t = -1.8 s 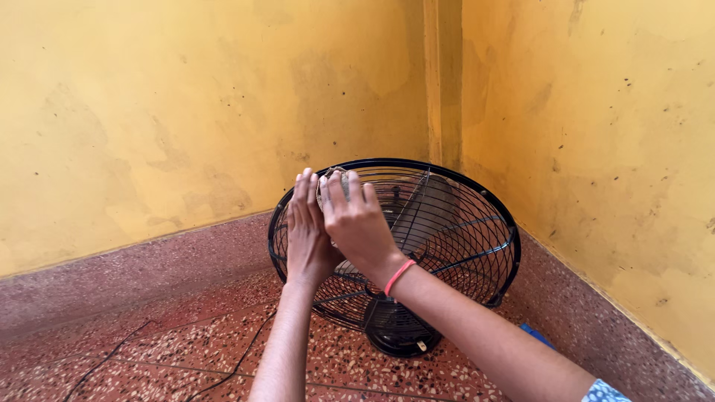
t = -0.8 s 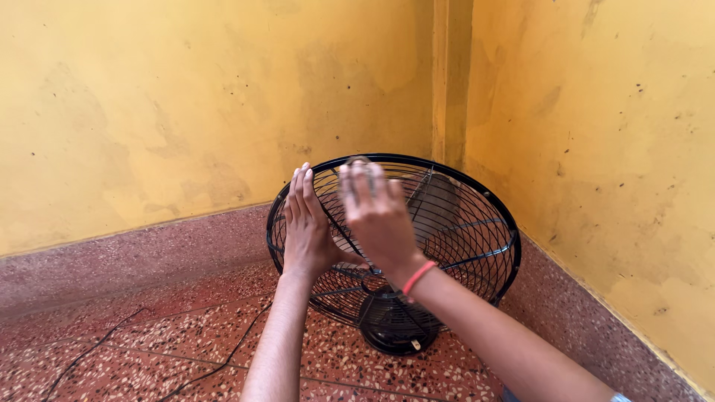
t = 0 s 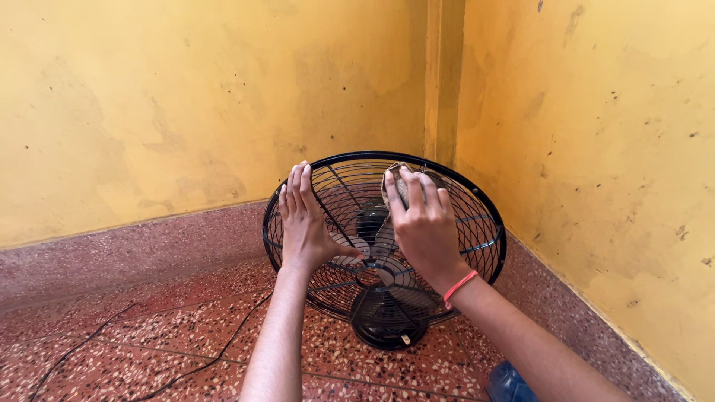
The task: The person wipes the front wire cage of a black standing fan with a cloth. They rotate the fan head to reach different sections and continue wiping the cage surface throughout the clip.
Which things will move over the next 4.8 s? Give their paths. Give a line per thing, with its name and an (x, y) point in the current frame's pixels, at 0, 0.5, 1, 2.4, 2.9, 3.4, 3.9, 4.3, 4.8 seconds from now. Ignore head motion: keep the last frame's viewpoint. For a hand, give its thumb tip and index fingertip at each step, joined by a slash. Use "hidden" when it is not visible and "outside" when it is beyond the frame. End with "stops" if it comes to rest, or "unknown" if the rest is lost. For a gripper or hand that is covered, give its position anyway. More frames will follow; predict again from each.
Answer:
brown cleaning cloth: (400, 188) (334, 184) (376, 187) (379, 193) (343, 183) (366, 179) (364, 186) (343, 189) (375, 197)
left hand: (362, 256)/(304, 166) (346, 217)/(310, 164) (363, 257)/(304, 166) (361, 257)/(303, 166) (360, 251)/(304, 167) (361, 255)/(305, 169) stops
right hand: (401, 200)/(392, 176) (330, 208)/(322, 180) (375, 202)/(368, 176) (380, 198)/(373, 173) (343, 210)/(325, 187) (351, 225)/(351, 180) (370, 225)/(350, 189) (342, 239)/(330, 204) (372, 235)/(358, 207)

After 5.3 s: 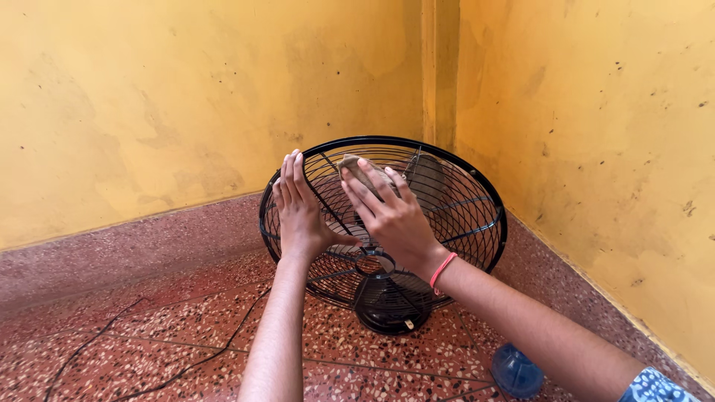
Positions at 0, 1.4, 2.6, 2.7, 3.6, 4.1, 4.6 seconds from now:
brown cleaning cloth: (359, 174) (407, 168) (437, 186) (418, 174) (424, 170) (456, 200) (419, 175)
left hand: (360, 244)/(298, 155) (407, 238)/(393, 125) (390, 235)/(381, 129) (387, 234)/(380, 131) (396, 238)/(390, 135) (388, 246)/(386, 136) (385, 242)/(383, 133)
right hand: (366, 211)/(346, 183) (402, 145)/(401, 133) (436, 151)/(437, 139) (416, 146)/(413, 133) (417, 154)/(415, 135) (453, 169)/(452, 153) (415, 153)/(411, 136)

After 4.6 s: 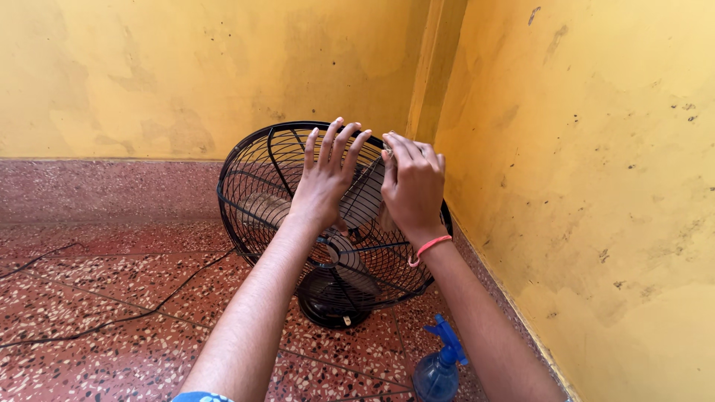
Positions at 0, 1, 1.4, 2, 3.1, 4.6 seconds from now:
brown cleaning cloth: (389, 179) (385, 183) (413, 213) (384, 186) (395, 207) (429, 283)
left hand: (344, 235)/(364, 131) (344, 236)/(364, 134) (345, 237)/(364, 134) (347, 234)/(363, 132) (347, 236)/(366, 134) (368, 251)/(379, 150)
right hand: (389, 157)/(389, 141) (387, 156)/(389, 138) (416, 175)/(420, 161) (385, 153)/(385, 137) (401, 166)/(401, 152) (444, 265)/(459, 254)

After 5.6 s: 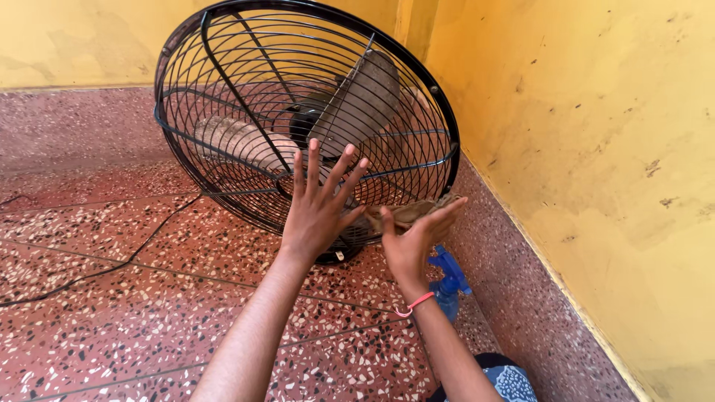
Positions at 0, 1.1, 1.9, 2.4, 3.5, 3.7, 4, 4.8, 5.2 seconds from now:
brown cleaning cloth: (410, 213) (412, 209) (390, 225) (362, 242) (373, 254) (359, 260) (334, 265) (339, 262) (368, 265)
left hand: (365, 211)/(364, 159) (339, 226)/(329, 180) (322, 244)/(313, 194) (287, 245)/(318, 204) (265, 234)/(276, 236) (271, 234)/(282, 236) (272, 238)/(285, 237) (263, 226)/(283, 221) (238, 223)/(273, 205)
right hand: (380, 207)/(463, 202) (391, 220)/(444, 200) (387, 226)/(425, 236) (358, 238)/(367, 237) (400, 260)/(374, 258) (378, 255)/(366, 250) (348, 264)/(337, 253) (351, 263)/(344, 258) (381, 262)/(372, 254)

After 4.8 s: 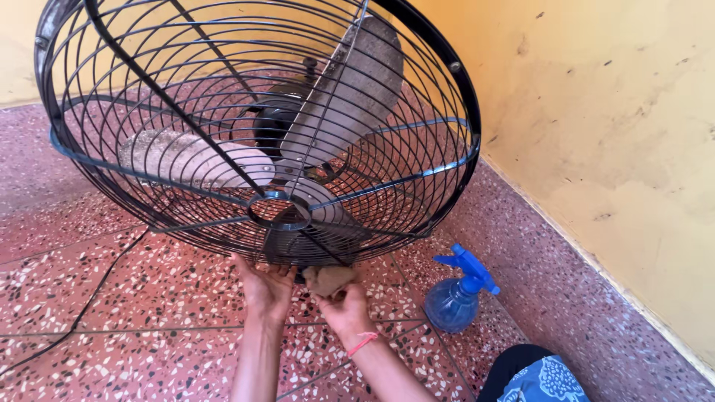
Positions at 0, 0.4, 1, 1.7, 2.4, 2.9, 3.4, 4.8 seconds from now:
brown cleaning cloth: (328, 279) (364, 278) (311, 275) (308, 272) (326, 271) (351, 270) (315, 268) (321, 263)
black wire-cage fan: (263, 132) (281, 134) (295, 129) (304, 124) (302, 125) (291, 129) (308, 121) (318, 113)
left hand: (232, 258)/(255, 246) (200, 261)/(240, 229) (222, 251)/(252, 242) (219, 258)/(242, 242) (262, 250)/(238, 253) (292, 260)/(256, 230) (278, 270)/(268, 236) (263, 293)/(267, 245)
right hand: (343, 278)/(333, 273) (378, 272)/(366, 264) (319, 273)/(307, 264) (316, 267)/(305, 258) (337, 267)/(325, 262) (362, 265)/(346, 259) (316, 266)/(305, 258) (327, 263)/(310, 256)

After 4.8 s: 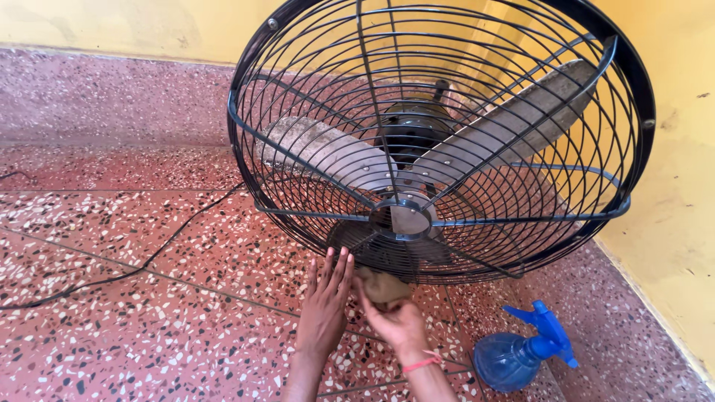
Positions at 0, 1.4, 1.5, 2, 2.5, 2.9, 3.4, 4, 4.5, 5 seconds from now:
brown cleaning cloth: (383, 287) (348, 240) (333, 247) (343, 234) (335, 238) (334, 249) (334, 243) (306, 199) (315, 241) (302, 225)
black wire-cage fan: (433, 143) (433, 138) (433, 139) (442, 136) (428, 139) (424, 143) (412, 150) (409, 152) (406, 153) (423, 144)
left hand: (328, 301)/(346, 255) (347, 300)/(318, 260) (345, 303)/(321, 260) (353, 301)/(324, 262) (357, 301)/(321, 259) (358, 301)/(319, 260) (289, 263)/(286, 244) (266, 268)/(286, 241) (259, 270)/(284, 240) (267, 267)/(285, 237)
right hand: (390, 289)/(373, 276) (363, 278)/(336, 249) (357, 280)/(332, 253) (362, 271)/(339, 244) (349, 276)/(326, 250) (347, 287)/(324, 262) (346, 283)/(327, 266) (310, 246)/(295, 223) (326, 271)/(306, 257) (324, 251)/(298, 231)

